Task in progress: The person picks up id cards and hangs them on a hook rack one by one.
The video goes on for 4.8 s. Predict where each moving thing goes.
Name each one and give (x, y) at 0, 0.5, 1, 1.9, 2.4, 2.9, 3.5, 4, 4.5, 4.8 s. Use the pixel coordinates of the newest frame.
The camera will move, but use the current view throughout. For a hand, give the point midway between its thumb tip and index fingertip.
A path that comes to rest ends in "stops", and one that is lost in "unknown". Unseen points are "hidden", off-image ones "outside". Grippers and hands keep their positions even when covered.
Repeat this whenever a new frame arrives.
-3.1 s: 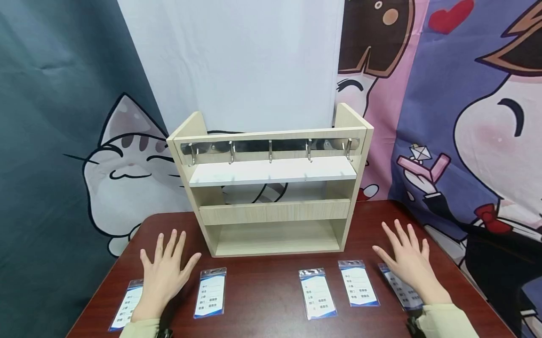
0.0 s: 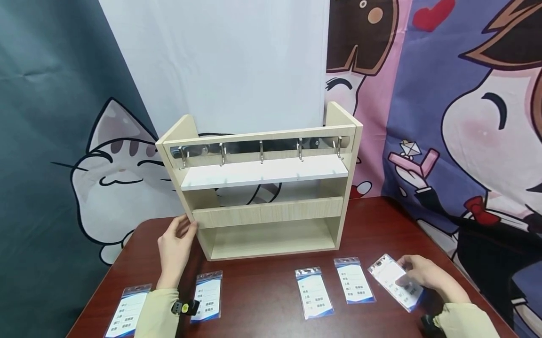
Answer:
white and blue ID card: (396, 280) (396, 276) (393, 261) (385, 205) (373, 191) (351, 183) (345, 186) (344, 187) (340, 183) (339, 179)

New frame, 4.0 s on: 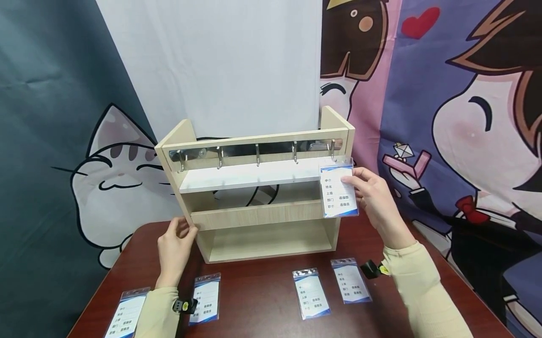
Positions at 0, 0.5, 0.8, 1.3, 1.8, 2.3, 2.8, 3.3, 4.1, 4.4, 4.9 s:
white and blue ID card: (339, 189) (335, 184) (334, 181) (332, 179) stops
right hand: (343, 177) (342, 177) (340, 181) (340, 190) (351, 207) (360, 231) (357, 247) (352, 262) (352, 268) (351, 273) (353, 275)

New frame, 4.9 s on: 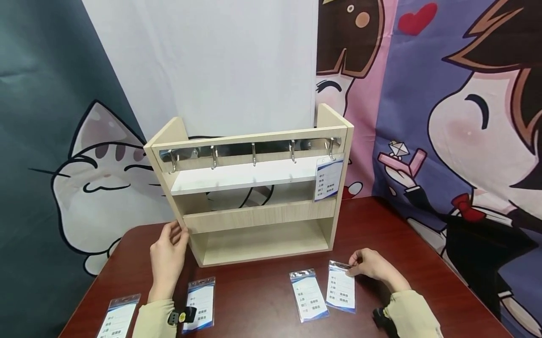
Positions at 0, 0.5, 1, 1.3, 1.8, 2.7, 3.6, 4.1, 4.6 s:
white and blue ID card: (341, 286) (342, 286) (342, 278) (341, 266) (338, 242) (323, 205) (300, 191) stops
right hand: (351, 275) (351, 272) (349, 260) (349, 250) (346, 223) (333, 180) (307, 160) (302, 158) (299, 159)

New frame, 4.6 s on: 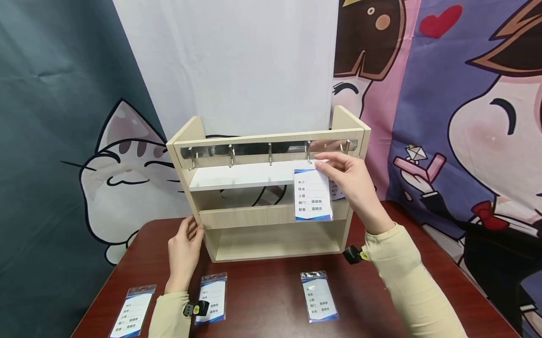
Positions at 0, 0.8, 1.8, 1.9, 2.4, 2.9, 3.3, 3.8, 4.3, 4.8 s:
right hand: (315, 160) (315, 163) (315, 163) (315, 163) (315, 162) (319, 163) (330, 180) (335, 205) (328, 235) (328, 259)

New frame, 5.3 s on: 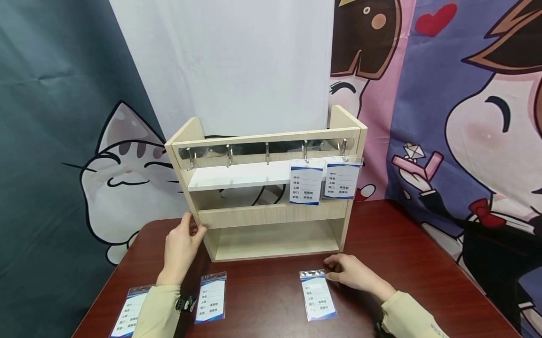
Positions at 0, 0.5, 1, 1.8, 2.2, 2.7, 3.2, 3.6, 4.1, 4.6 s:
white and blue ID card: (318, 295) (317, 295) (317, 296) (316, 295) (314, 292) (311, 287) (311, 284) (310, 279) (305, 263) (296, 247)
right hand: (326, 273) (323, 280) (325, 283) (324, 282) (320, 277) (318, 270) (318, 266) (317, 259) (313, 244) (307, 228)

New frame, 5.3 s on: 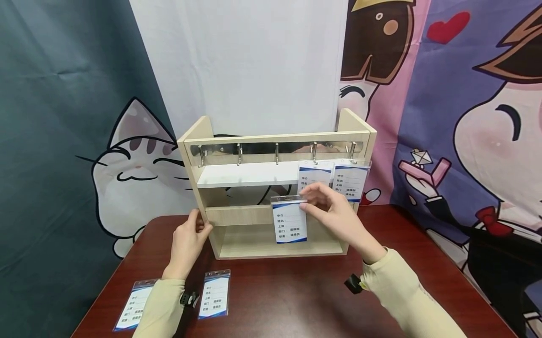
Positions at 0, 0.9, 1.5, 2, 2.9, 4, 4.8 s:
white and blue ID card: (290, 220) (276, 193) (273, 190) (275, 191) (274, 186) (277, 180) (277, 180)
right hand: (300, 201) (289, 171) (288, 165) (287, 165) (287, 166) (299, 175) (362, 181)

